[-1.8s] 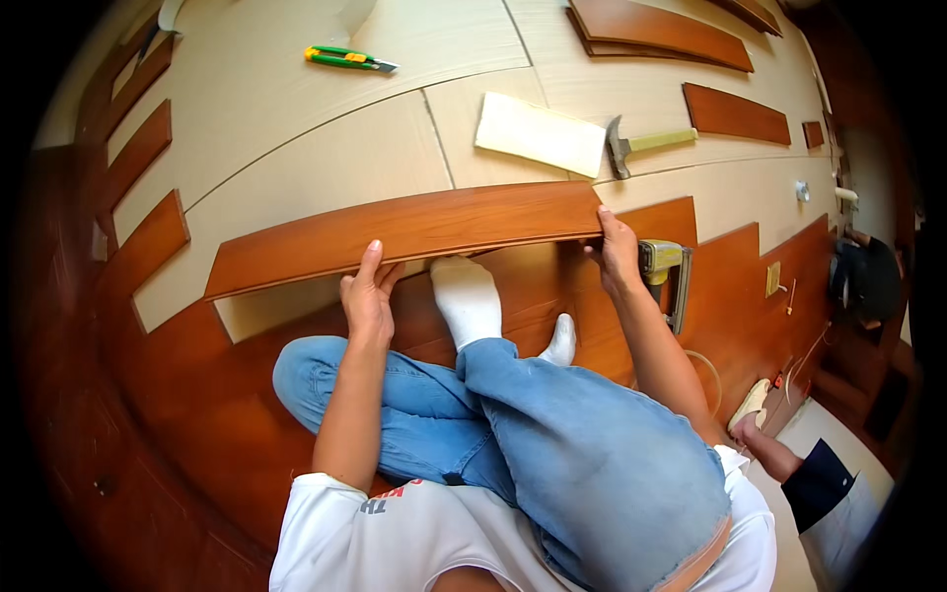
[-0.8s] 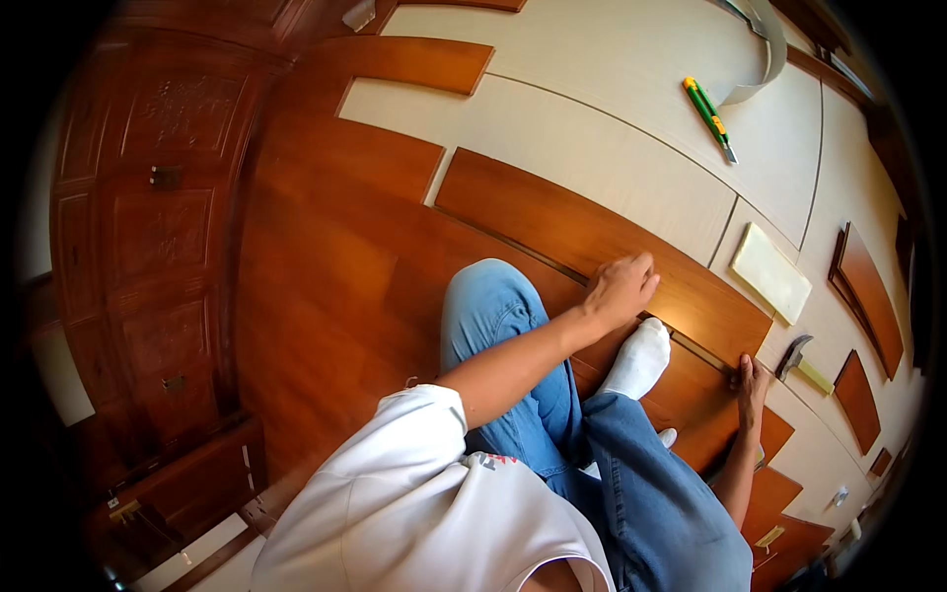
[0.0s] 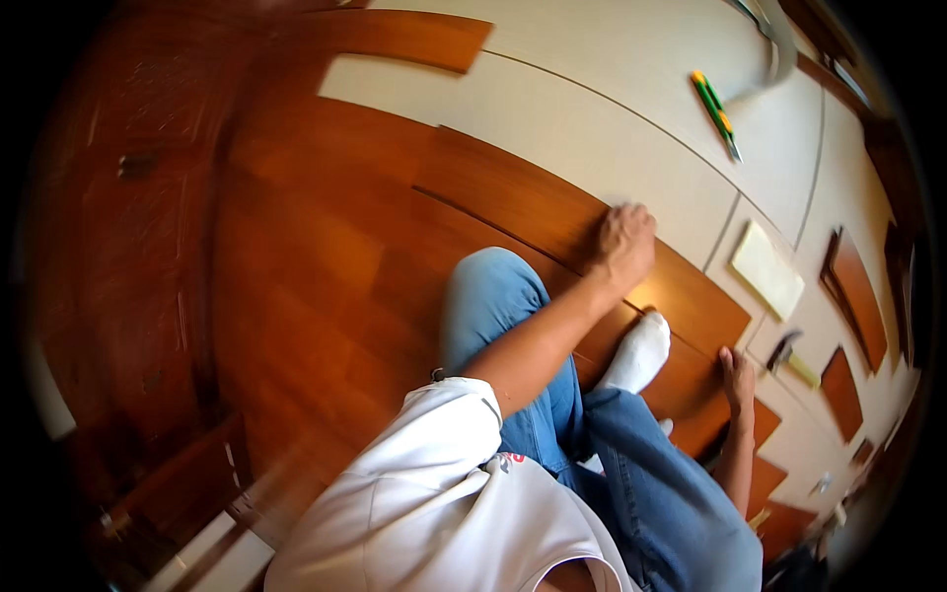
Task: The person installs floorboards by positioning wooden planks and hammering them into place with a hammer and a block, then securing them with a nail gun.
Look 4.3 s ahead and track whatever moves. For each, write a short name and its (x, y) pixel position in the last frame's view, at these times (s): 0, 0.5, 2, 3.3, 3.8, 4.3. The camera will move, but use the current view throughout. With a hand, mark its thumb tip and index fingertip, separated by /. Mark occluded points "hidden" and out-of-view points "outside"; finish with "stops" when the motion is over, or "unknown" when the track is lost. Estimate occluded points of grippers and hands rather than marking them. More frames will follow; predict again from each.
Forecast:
reddish wooden floor plank: (589, 234) (601, 258) (584, 241) stops
white tapping block: (767, 271) (767, 271) (598, 171) stops
claw hammer with yellow-green handle: (795, 363) (795, 363) (780, 372) (673, 133) (673, 142) (750, 283)
left hand: (642, 230)/(640, 226) (630, 236)/(629, 226) (552, 170)/(583, 136) (408, 214)/(395, 192) (416, 215)/(408, 189) (406, 216)/(405, 187)
right hand: (725, 347)/(728, 358) (723, 343)/(724, 363) (775, 366)/(776, 372) (671, 142)/(676, 131) (671, 148)/(673, 139) (739, 264)/(745, 266)

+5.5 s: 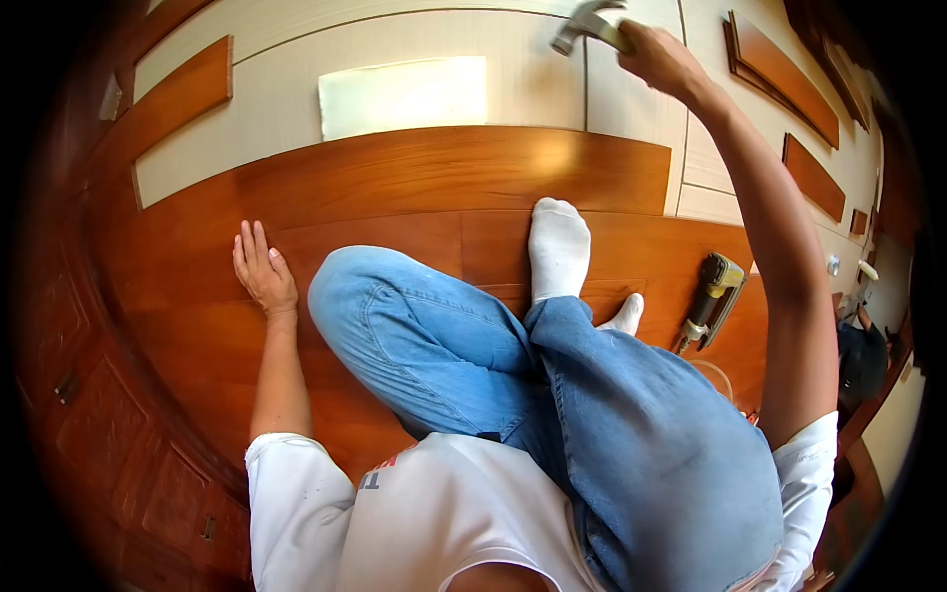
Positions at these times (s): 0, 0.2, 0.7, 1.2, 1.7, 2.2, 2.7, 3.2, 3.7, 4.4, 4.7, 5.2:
claw hammer with yellow-green handle: (633, 47) (529, 1) (452, 5) outside (452, 11) (441, 13) (715, 174) (709, 227) (721, 193) (448, 16) (451, 15) (495, 16)
left hand: (272, 249)/(258, 221) (274, 249)/(262, 220) (274, 248)/(264, 219) (286, 240)/(275, 211) (283, 246)/(275, 219) (283, 246)/(273, 218) (272, 244)/(248, 227) (276, 245)/(260, 221) (262, 245)/(252, 222) (267, 247)/(259, 225) (266, 253)/(256, 232) (266, 251)/(251, 228)
right hand: (621, 50)/(628, 44) outside outside outside (469, 1)/(464, 3) (461, 9)/(457, 7) (697, 144)/(697, 139) (701, 208)/(701, 206) (700, 166)/(704, 168) (467, 9)/(463, 8) (466, 20)/(473, 12) (670, 117)/(671, 112)

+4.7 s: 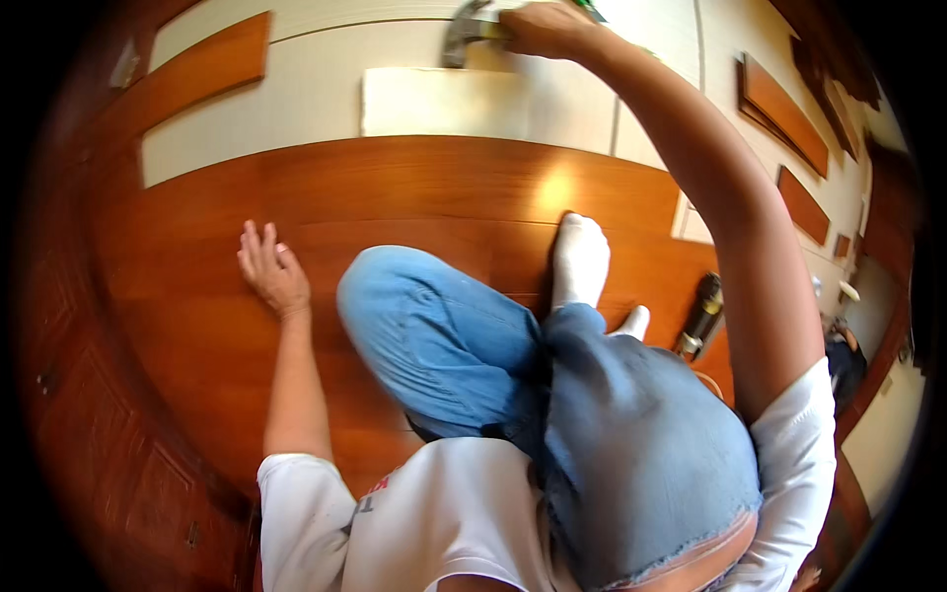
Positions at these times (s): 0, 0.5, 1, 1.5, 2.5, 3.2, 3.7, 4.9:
claw hammer with yellow-green handle: (503, 30) (553, 35) stops
pneumatic nail gun: (704, 314) (704, 314) (713, 311) (706, 308) (728, 119) (687, 104) (697, 109) (744, 69)
left hand: (280, 244)/(271, 221) (279, 242)/(267, 216) (272, 239)/(261, 215) (291, 230)/(279, 207) (278, 253)/(260, 231) (270, 264)/(253, 243) stops
right hand: (512, 36)/(518, 29) (685, 151)/(686, 146) (696, 313)/(721, 313) (695, 310)/(723, 301) (741, 172)/(732, 179) (708, 151)/(693, 166) (714, 155)/(704, 169) (720, 122)/(727, 136)

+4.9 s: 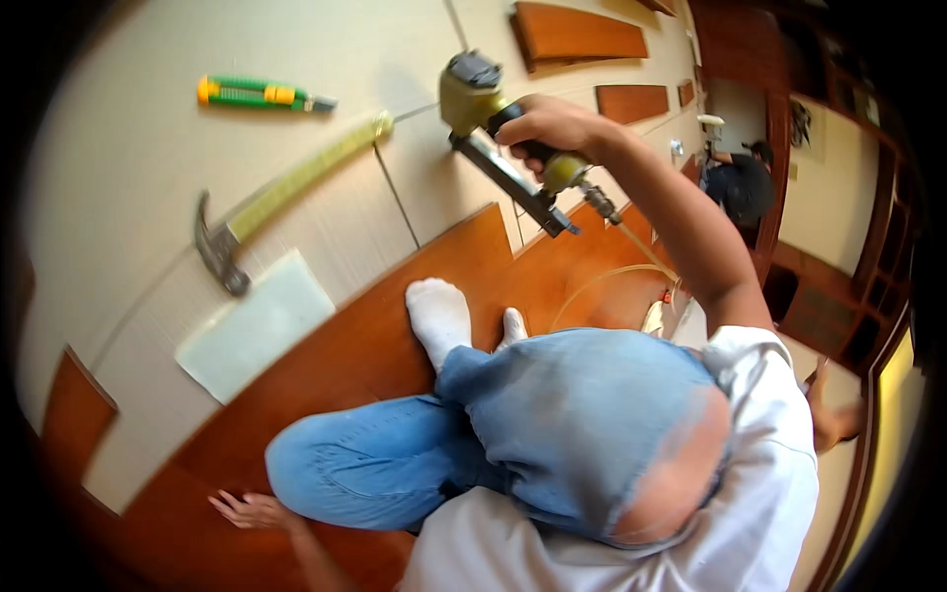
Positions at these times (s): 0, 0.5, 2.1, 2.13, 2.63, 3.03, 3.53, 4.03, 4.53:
pneumatic nail gun: (511, 136) (463, 166) (323, 390) (319, 394) (214, 348) (193, 404) (181, 408) (202, 391) (218, 376)
left hand: (245, 497)/(221, 493) (240, 484)/(215, 481) (213, 502)/(191, 502) (203, 508)/(184, 511) (216, 548)/(217, 554) (232, 561)/(231, 569) stops
right hand: (501, 141)/(515, 149) (454, 179)/(464, 184) (365, 433)/(319, 389) (361, 437)/(315, 393) (172, 383)/(187, 385) (178, 410)/(193, 415) (174, 421)/(191, 422) (192, 403)/(208, 408) (208, 382)/(225, 386)

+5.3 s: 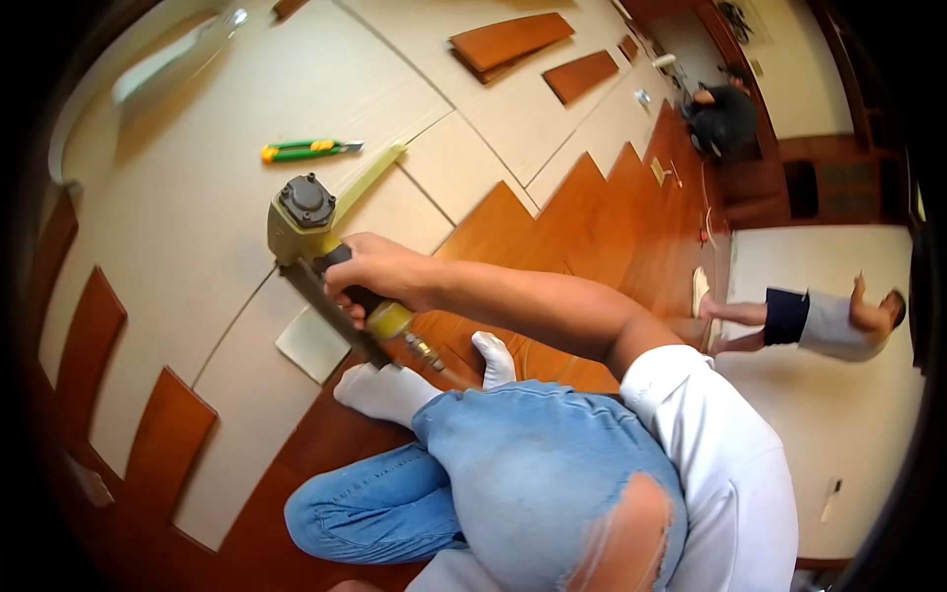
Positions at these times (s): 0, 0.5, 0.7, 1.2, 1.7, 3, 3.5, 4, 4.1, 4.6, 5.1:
pneumatic nail gun: (333, 269) (267, 282) (249, 285) (262, 290) (247, 261) (231, 197) stops
left hand: (313, 575)/(305, 581) (237, 501)/(211, 487) (264, 417)/(222, 390) (305, 382)/(279, 366) (309, 362)/(283, 372) (300, 358)/(299, 364) (303, 392)/(290, 381) (376, 376)/(346, 339) (373, 363)/(348, 322) (427, 289)/(415, 261) (447, 319)/(420, 318)
right hand: (328, 289)/(338, 292) (261, 263)/(266, 271) (252, 267)/(248, 280) (292, 299)/(293, 304) (275, 254)/(277, 262) (397, 217)/(389, 211) (587, 347)/(601, 340) (577, 361)/(593, 355) (575, 360)/(591, 354) (576, 355)/(595, 351) (565, 352)/(585, 345)

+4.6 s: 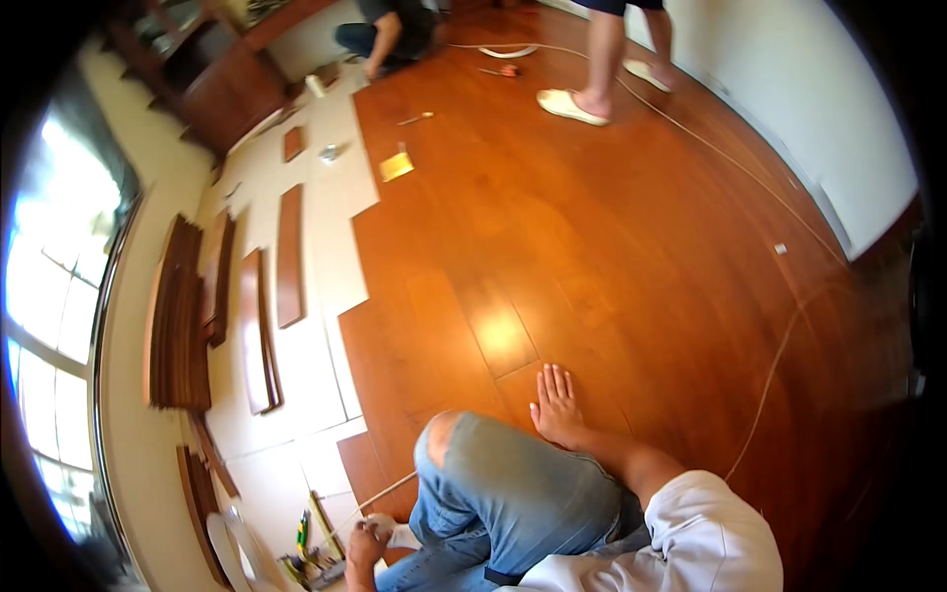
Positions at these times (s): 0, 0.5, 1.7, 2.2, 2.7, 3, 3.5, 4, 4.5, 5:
silver strip of nails: (792, 182) (792, 182) (792, 182) (792, 182) (792, 182) (792, 182) (792, 182) (792, 182) (794, 190) (801, 426)
left hand: (391, 533)/(376, 526) (395, 551)/(392, 558) (396, 394)/(393, 364) (579, 258)/(570, 236) (755, 264)/(751, 249) (752, 265)/(752, 258) (754, 270)/(763, 263) (756, 282)/(768, 275) (755, 280)/(766, 270) (750, 287)/(760, 275)
right hand: (531, 403)/(543, 371) (536, 396)/(537, 372) (731, 434)/(751, 433) (779, 412)/(791, 411) (782, 420)/(795, 418) (777, 424)/(791, 420) (775, 443)/(785, 440) (792, 199)/(795, 196) (791, 199)/(790, 200) (801, 430)/(796, 441)

